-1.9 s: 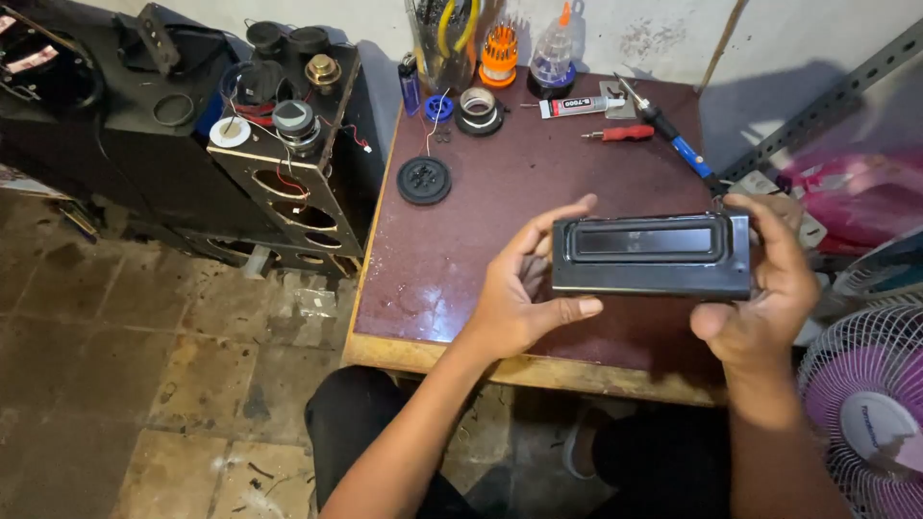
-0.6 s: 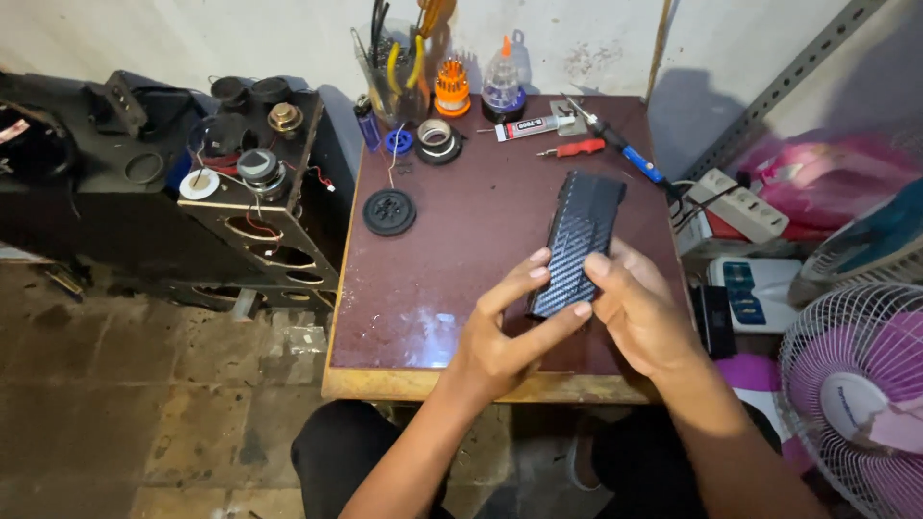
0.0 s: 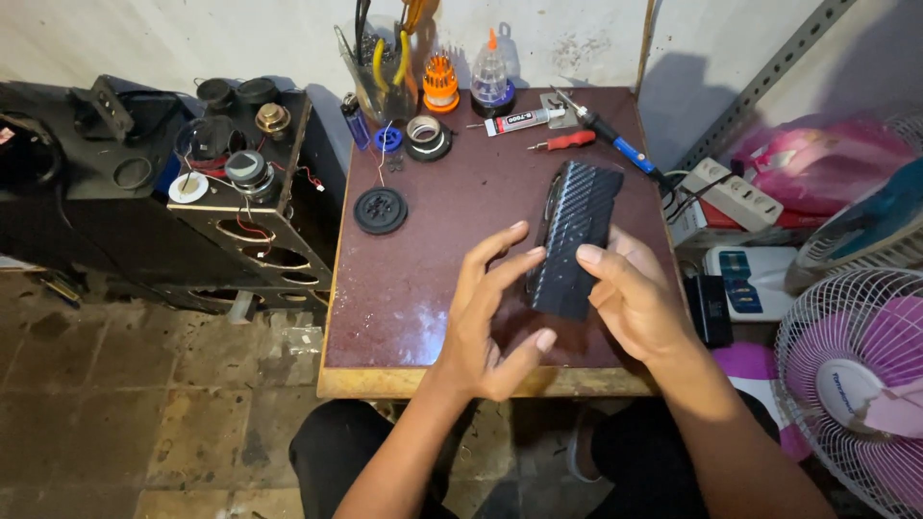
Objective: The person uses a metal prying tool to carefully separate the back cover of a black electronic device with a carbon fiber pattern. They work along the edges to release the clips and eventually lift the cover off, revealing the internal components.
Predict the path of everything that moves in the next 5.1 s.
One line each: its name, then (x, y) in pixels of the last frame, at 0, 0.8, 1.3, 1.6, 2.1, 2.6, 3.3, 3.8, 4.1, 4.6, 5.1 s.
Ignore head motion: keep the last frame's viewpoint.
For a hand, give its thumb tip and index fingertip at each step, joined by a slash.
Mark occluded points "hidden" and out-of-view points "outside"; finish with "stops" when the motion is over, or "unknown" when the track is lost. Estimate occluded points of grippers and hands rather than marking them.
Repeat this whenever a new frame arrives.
black carbon-fiber-patterned speaker box: (574, 239) (572, 246) (563, 253) (551, 256) (490, 282) (455, 273) (454, 276) stops
slim metal utility knife: hidden hidden hidden hidden hidden hidden hidden outside outside (600, 108) (598, 183)
left hand: (550, 335)/(538, 250) (547, 321)/(537, 254) (546, 332)/(540, 250) (545, 317)/(540, 250) (478, 251)/(475, 224) (440, 241)/(440, 233) (448, 245)/(442, 238) (447, 249)/(448, 234) (434, 245)/(448, 233) stops
right hand: (577, 246)/(557, 221) (570, 265)/(568, 215) (561, 282)/(568, 205) (546, 288)/(552, 208) (492, 286)/(487, 239) (429, 72)/(431, 76) (412, 25)/(402, 18) outside outside (670, 81)/(678, 85) (611, 207)/(626, 188)

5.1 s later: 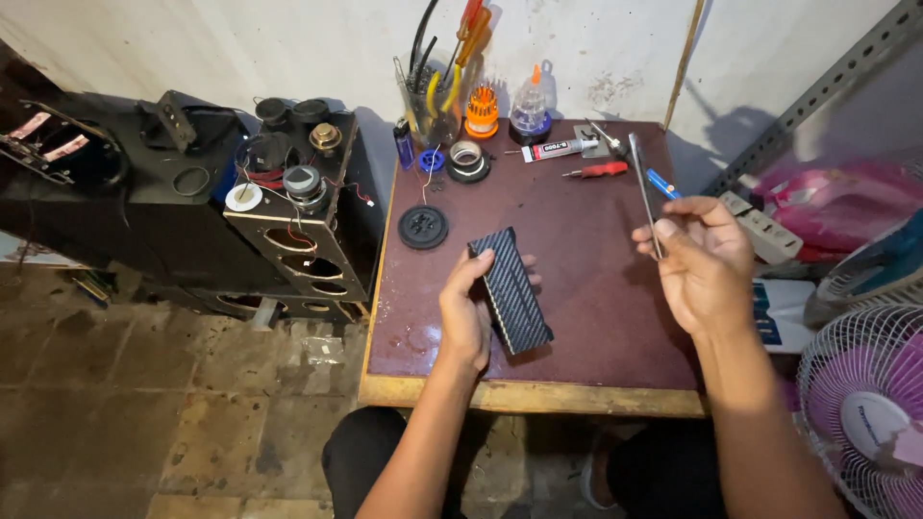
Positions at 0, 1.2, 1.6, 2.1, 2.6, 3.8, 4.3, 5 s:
black carbon-fiber-patterned speaker box: (511, 291) (524, 293) (522, 291) (528, 299) (527, 290) (522, 282) stops
slim metal utility knife: (646, 205) (622, 247) (612, 245) (607, 250) (598, 272) (552, 288) (548, 285) (561, 274)
left hand: (489, 256)/(505, 249) (514, 268)/(517, 238) (518, 271)/(514, 236) (510, 280)/(523, 234) (524, 298)/(520, 230) (487, 261)/(502, 229) (495, 262)/(515, 232) (495, 262)/(513, 232)
right hand: (658, 229)/(673, 210) (627, 250)/(611, 244) (622, 250)/(617, 261) (619, 268)/(613, 227) (608, 287)/(598, 246) (542, 281)/(537, 261) (535, 278)/(530, 258) (531, 280)/(529, 259)

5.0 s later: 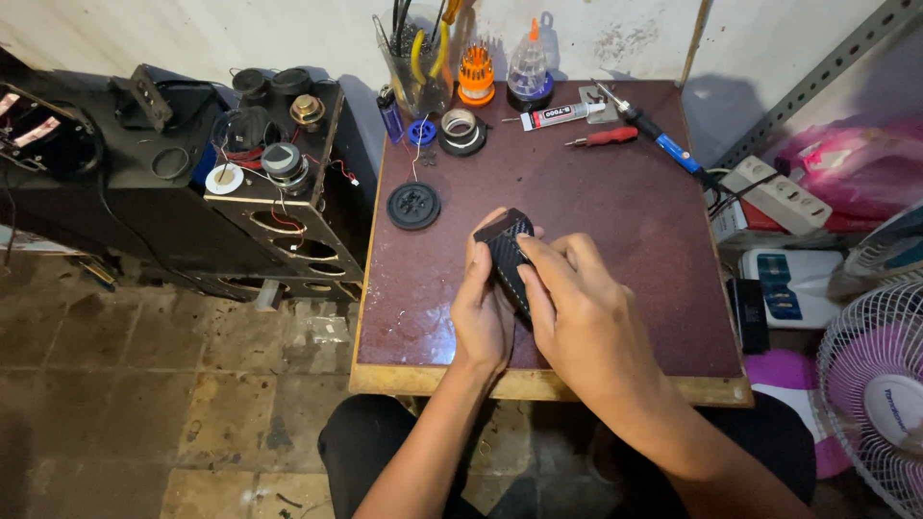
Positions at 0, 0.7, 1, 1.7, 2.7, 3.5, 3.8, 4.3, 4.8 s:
black carbon-fiber-patterned speaker box: (513, 265) (526, 283) (524, 283) (540, 286) (540, 286) (538, 284) stops
slim metal utility knife: (557, 261) (572, 248) (553, 261) (573, 228) (597, 256) (578, 256) (560, 276) stops
left hand: (484, 247)/(505, 213) (509, 250)/(486, 215) (518, 257)/(486, 213) (503, 244)/(502, 209) (503, 244)/(506, 210) (504, 244)/(501, 208) stops
right hand: (523, 268)/(521, 244) (568, 254)/(551, 220) (549, 262)/(535, 231) (575, 235)/(573, 186) (534, 256)/(550, 229) (569, 255)/(559, 217) (550, 267)/(529, 225) (550, 268)/(532, 227) (547, 273)/(532, 236)

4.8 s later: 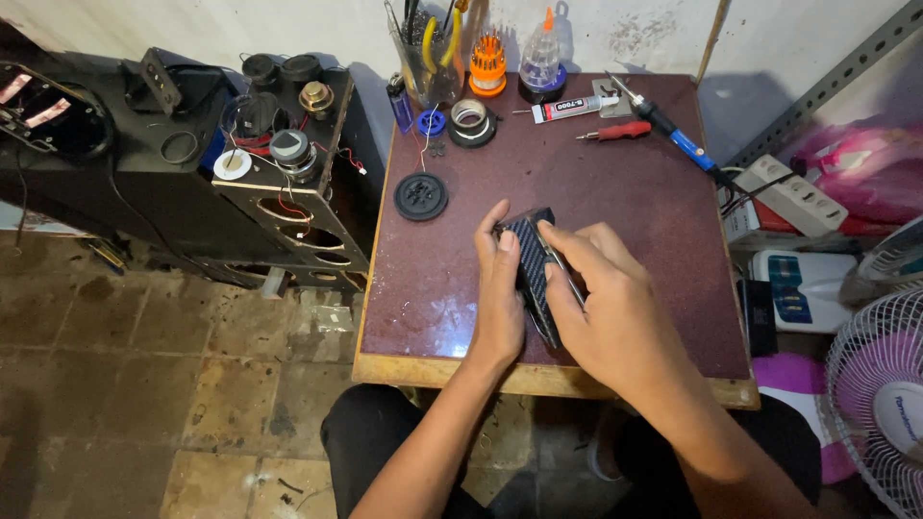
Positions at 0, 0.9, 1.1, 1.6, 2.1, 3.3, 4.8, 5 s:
black carbon-fiber-patterned speaker box: (538, 277) (536, 276) (536, 275) (537, 275) (537, 275) (540, 274) (557, 292) (556, 292)
slim metal utility knife: (565, 275) (563, 276) (563, 277) (564, 277) (564, 280) (596, 300) (613, 246) (613, 246)
left hand: (511, 235)/(507, 200) (513, 236)/(507, 203) (513, 238)/(507, 204) (508, 236)/(511, 207) (507, 235)/(510, 206) (503, 235)/(506, 206) (532, 243)/(534, 207) (536, 243)/(537, 205)
right hand: (555, 268)/(540, 230) (557, 274)/(541, 238) (558, 274)/(544, 241) (559, 285)/(545, 237) (559, 293)/(549, 245) (583, 297)/(567, 247) (558, 250)/(561, 223) (559, 247)/(563, 226)

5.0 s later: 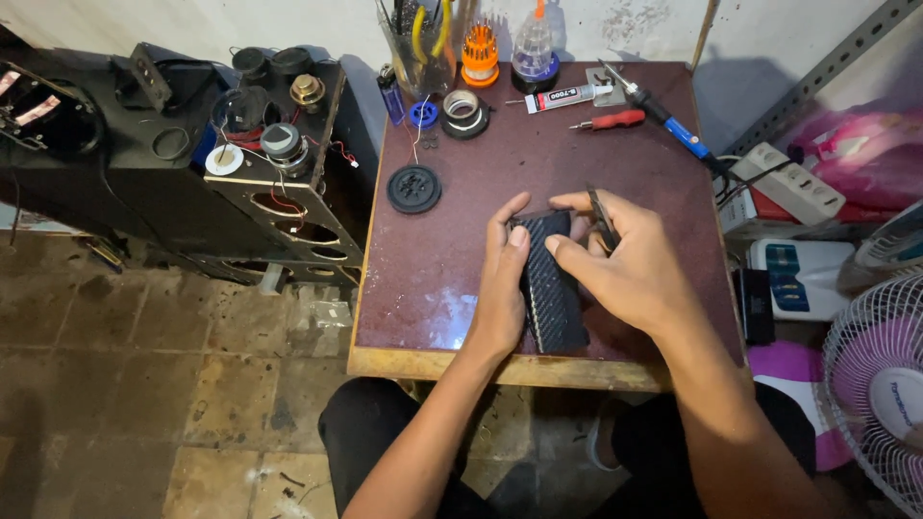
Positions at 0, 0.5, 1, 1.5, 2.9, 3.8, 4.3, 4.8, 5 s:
black carbon-fiber-patterned speaker box: (549, 283) (545, 277) (545, 273) (544, 273) (528, 279) (542, 279) stops
slim metal utility knife: (606, 235) (554, 304) (504, 371) (503, 371) (664, 239) (643, 258) (640, 259) (649, 259) (653, 255)
left hand: (527, 234)/(530, 195) (519, 229)/(522, 197) (509, 223)/(514, 196) (511, 223)/(513, 196) (493, 218)/(537, 195) (522, 228)/(526, 200) stops
right hand: (552, 238)/(555, 216) (563, 243)/(570, 216) (459, 393)/(472, 359) (462, 389)/(472, 355) (630, 229)/(611, 199) (568, 254)/(564, 259) stops

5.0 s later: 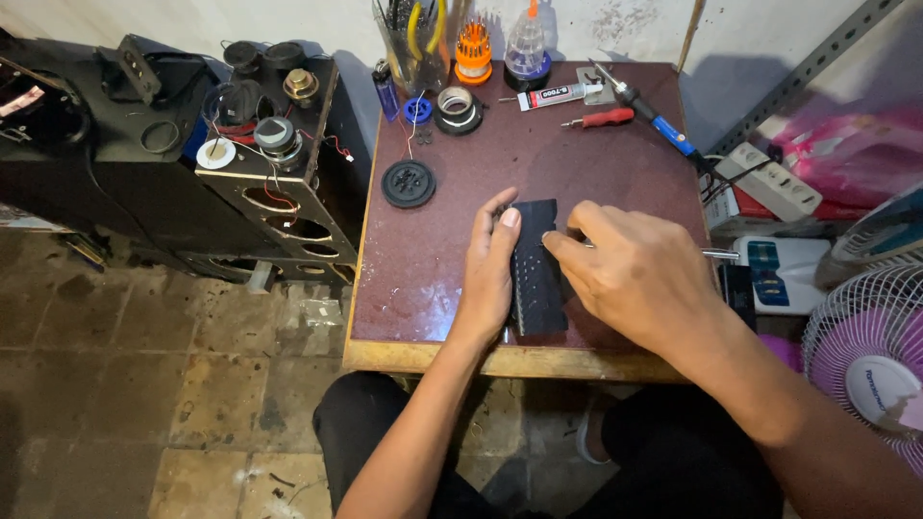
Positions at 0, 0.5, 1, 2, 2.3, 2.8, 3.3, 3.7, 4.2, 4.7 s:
slim metal utility knife: (645, 245) (646, 246) (645, 247) (604, 248) (604, 245) (600, 243) (613, 246) (625, 249) (626, 244) (626, 240)
left hand: (521, 218)/(520, 193) (522, 219)/(522, 192) (518, 217)/(517, 192) (507, 213)/(508, 186) (507, 214)/(507, 188) (506, 213)/(506, 186) (503, 213)/(506, 186) (500, 213)/(507, 189) (539, 257)/(500, 187) (533, 260)/(498, 185)
right hand: (563, 240)/(560, 245) (565, 241)/(567, 247) (565, 241)/(566, 246) (549, 267)/(558, 258) (554, 268)/(558, 257) (555, 269)/(557, 258) (610, 212)/(572, 212) (579, 234)/(565, 219) (564, 240)/(549, 235) (559, 241)/(552, 239)

